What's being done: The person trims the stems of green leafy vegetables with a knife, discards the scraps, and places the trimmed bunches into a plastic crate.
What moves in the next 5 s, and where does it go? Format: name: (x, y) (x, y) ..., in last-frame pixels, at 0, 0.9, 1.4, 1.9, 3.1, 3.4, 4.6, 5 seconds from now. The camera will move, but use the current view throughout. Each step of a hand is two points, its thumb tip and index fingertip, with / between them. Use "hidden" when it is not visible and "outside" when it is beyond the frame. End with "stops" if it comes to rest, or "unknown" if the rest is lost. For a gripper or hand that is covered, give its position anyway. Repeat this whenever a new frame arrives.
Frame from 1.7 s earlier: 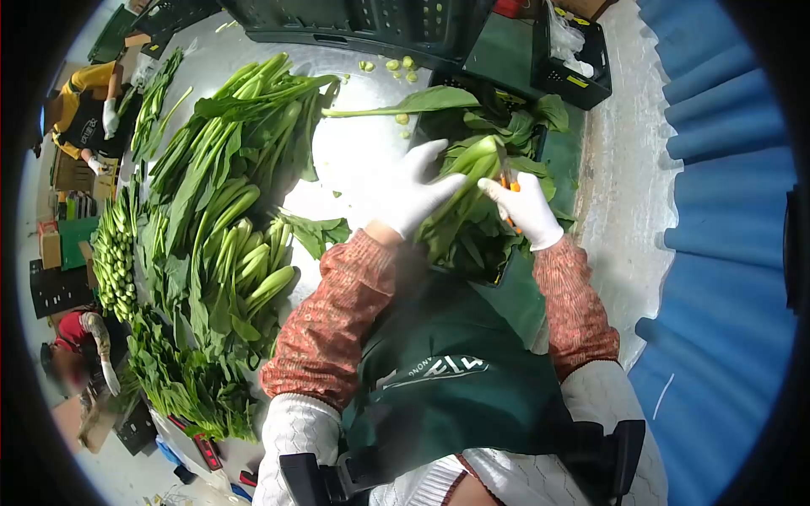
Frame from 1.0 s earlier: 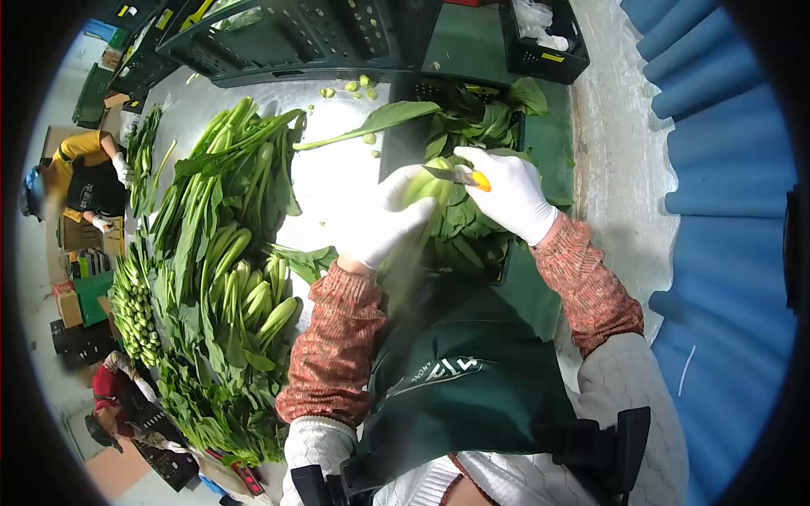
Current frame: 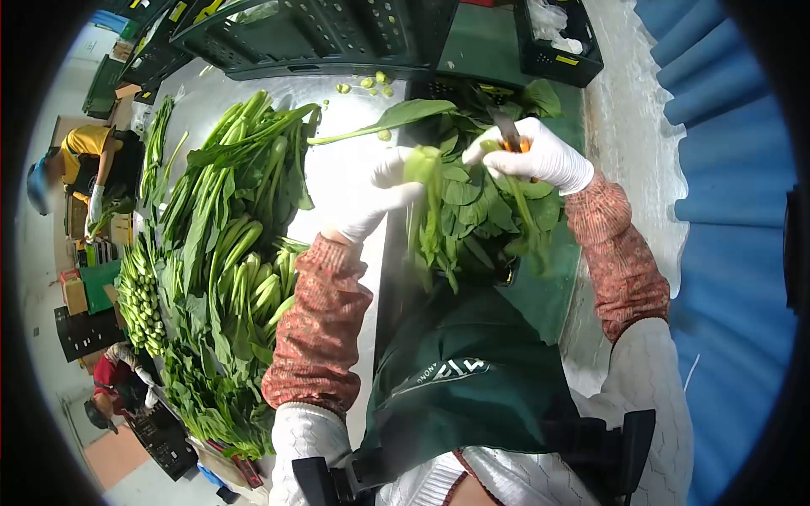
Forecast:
orange utility knife: (514, 139) (470, 119) (467, 106) (429, 196) (171, 311) (220, 212) (365, 153) (441, 157)
bok choy plant: (427, 202) (376, 242) (336, 259) (268, 314) (301, 436) stops
long-stemmed narrow leaf: (392, 119) (392, 119) (392, 119) (392, 119) (392, 119) (392, 119) (382, 164) hidden
outer bok choy leaf: (521, 209) (490, 217) hidden hidden hidden hidden hidden hidden
left hand: (421, 191)/(426, 156) (282, 175)/(325, 146) (261, 199)/(278, 191) (273, 255)/(278, 248) (261, 403)/(245, 406) (228, 386)/(209, 384) (259, 339)/(236, 325) (282, 313)/(263, 297)
right hand: (486, 166)/(472, 159) (455, 129)/(461, 93) (429, 102)/(420, 97) (425, 199)/(410, 192) (180, 315)/(163, 306) (209, 216)/(202, 210) (368, 156)/(379, 143) (419, 165)/(434, 145)

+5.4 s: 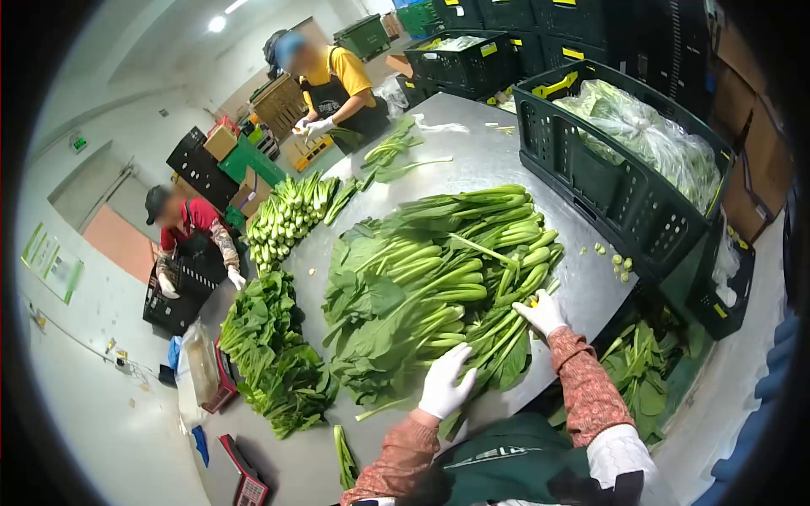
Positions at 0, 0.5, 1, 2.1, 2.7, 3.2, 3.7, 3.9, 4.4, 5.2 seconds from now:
orange utility knife: (533, 301) (532, 333) (529, 354) (566, 326) (529, 365) (475, 381) (576, 356) (679, 336) (559, 341) (512, 368)
bok choy plant: (494, 348) (494, 347) (483, 356) (404, 374) (348, 403) (369, 396) (316, 389) (296, 424) (339, 449) (337, 442)
round leaf with thin stem: hidden hidden hidden (519, 356) (522, 352) (565, 325) stops
long-stalked bok choy leaf: hidden hidden hidden hidden hidden hidden (547, 345) (664, 318) hidden hidden
left hand: (474, 371)/(470, 348) (505, 348)/(496, 325) (494, 366)/(485, 351) (346, 343)/(352, 302) (278, 397)/(269, 369) (296, 378)/(295, 348) (333, 387)/(335, 378) (307, 420)/(297, 415) (338, 421)/(311, 409) (418, 374)/(414, 356)
right hand: (516, 307)/(536, 301) (509, 338)/(528, 317) (531, 352)/(525, 328) (552, 320)/(548, 325) (523, 368)/(527, 362) (456, 390)/(456, 378) (613, 285)/(587, 279) (694, 289)/(689, 286) (550, 346)/(545, 326) (509, 373)/(505, 346)

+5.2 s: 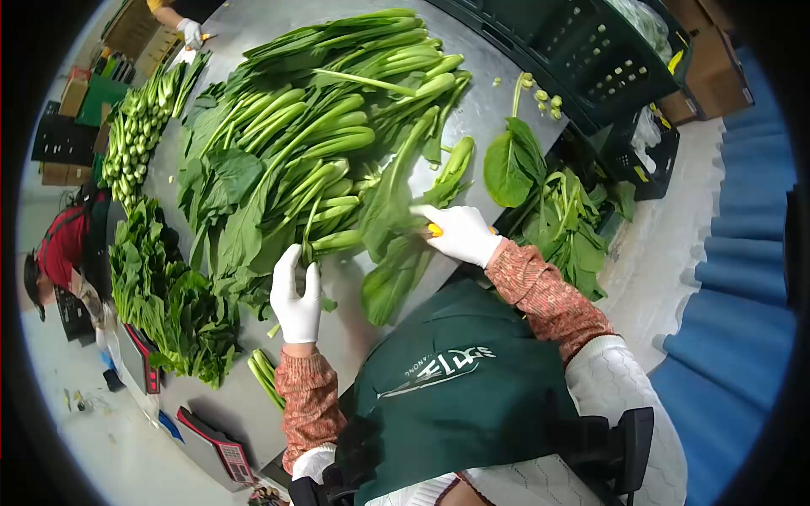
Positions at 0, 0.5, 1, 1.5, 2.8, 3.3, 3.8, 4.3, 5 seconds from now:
orange utility knife: (430, 230) (478, 218) (565, 245) (459, 226) (457, 226) (427, 235) (391, 249) (419, 239) (411, 255)
bunch of loose outer leaves: (408, 234) (455, 227) (555, 228) (577, 215) hidden hidden hidden hidden hidden
left hand: (310, 269)/(297, 246) (333, 278)/(324, 254) (388, 267)/(385, 243) (472, 265)/(470, 254) (465, 264)/(451, 260) (437, 273)/(425, 259) (411, 287)/(402, 276) (430, 286)/(418, 274) (426, 296)/(415, 279)
right hand: (427, 237)/(414, 202) (455, 224)/(461, 199) (560, 244)/(564, 226) (548, 250)/(584, 220) (577, 154)/(570, 125) unknown

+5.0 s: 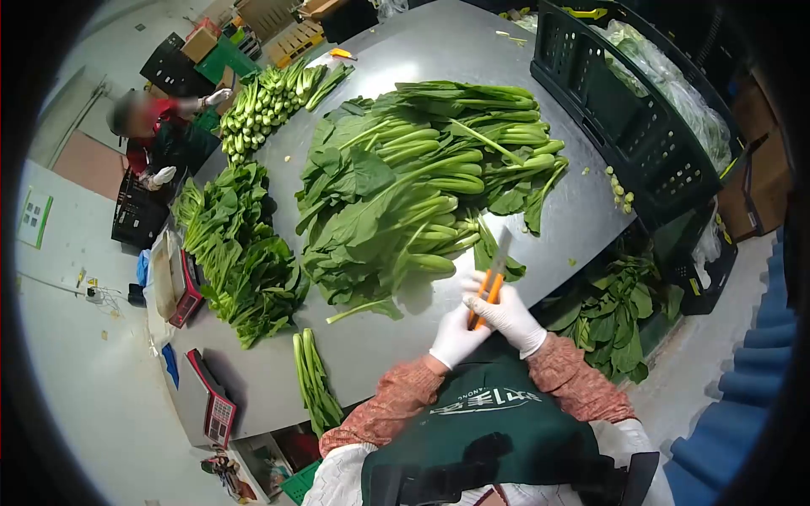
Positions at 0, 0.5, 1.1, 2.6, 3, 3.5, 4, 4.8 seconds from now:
orange utility knife: (490, 283) (540, 283) stops
right hand: (470, 297)/(468, 285) (526, 277)/(520, 272) (531, 279)/(526, 279) (537, 272)/(529, 280) stops

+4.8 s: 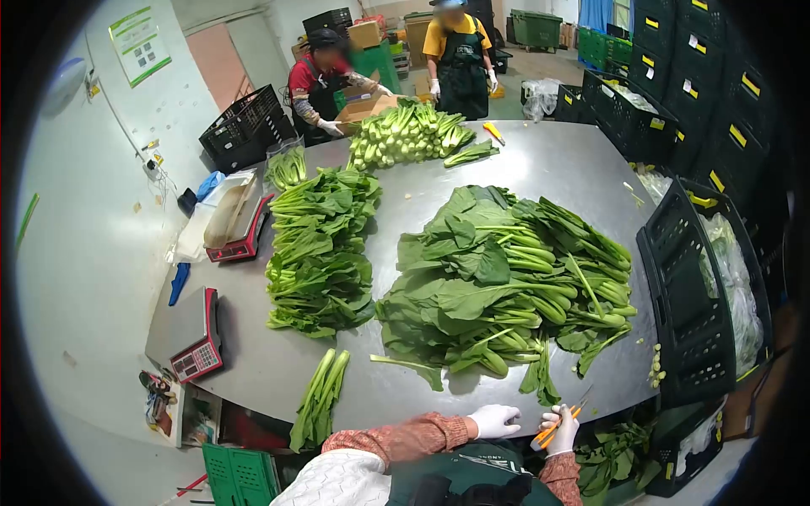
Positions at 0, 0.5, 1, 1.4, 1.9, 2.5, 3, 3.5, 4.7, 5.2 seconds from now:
orange utility knife: (564, 420) (565, 420) (563, 419) (564, 419) (564, 420) (564, 420) (566, 419) (589, 394) (720, 344) (703, 340)
large bundle of bok choy: (567, 248) (567, 248) (567, 248) (567, 248) (567, 248) (567, 248) (571, 263) (558, 283) (704, 272) (729, 269)
left hand: (516, 428)/(516, 416) (518, 430)/(517, 419) (514, 432)/(514, 421) (514, 433)/(514, 421) (511, 430)/(510, 420) (525, 420)/(530, 406) (586, 262)/(595, 222) (603, 253)/(591, 237) (725, 221)/(717, 217) (789, 219)/(768, 206)
right hand: (567, 406)/(557, 410) (567, 406)/(558, 410) (566, 406)/(558, 410) (566, 406)/(558, 410) (565, 405)/(558, 411) (567, 406)/(556, 409) (567, 407)/(558, 410) (587, 382)/(580, 378) (716, 314)/(725, 313) (731, 338)/(730, 316)

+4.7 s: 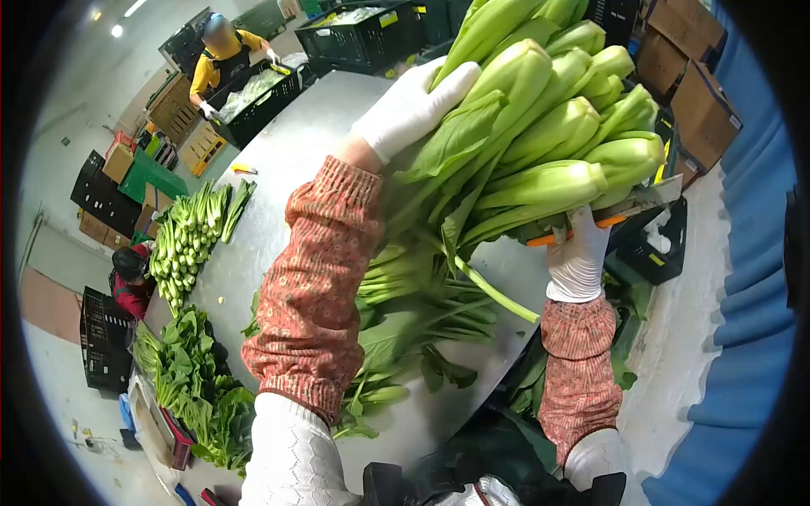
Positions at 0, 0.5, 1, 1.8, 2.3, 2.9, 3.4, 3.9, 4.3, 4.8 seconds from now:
orange utility knife: (601, 220) (547, 316) (484, 349) (566, 274) (542, 268) (481, 305) (466, 319) (514, 374) (547, 381) (516, 360)
large bundle of bok choy: (513, 139) (537, 182) (369, 325) (416, 338) (366, 417) stops
small bunch of bok choy: hidden hidden (506, 243) (506, 243) (499, 237) (370, 263) (359, 323) (344, 389) (430, 402) (381, 356)
left hand: (477, 74)/(470, 72) outside (398, 333)/(350, 294) (401, 353)/(382, 309) (359, 319)/(312, 285) (433, 392)/(415, 365) (405, 388)/(387, 367) (440, 400)/(448, 375) (490, 394)/(488, 371) (476, 386)/(475, 384)
right hand: (566, 192)/(581, 173) (611, 271)/(584, 241) (474, 327)/(476, 331) (557, 278)/(564, 267) (540, 279)/(562, 247) (478, 338)/(467, 277) (456, 320)/(459, 301) (491, 388)/(489, 396) (539, 382)/(541, 367) (508, 365)/(507, 362)

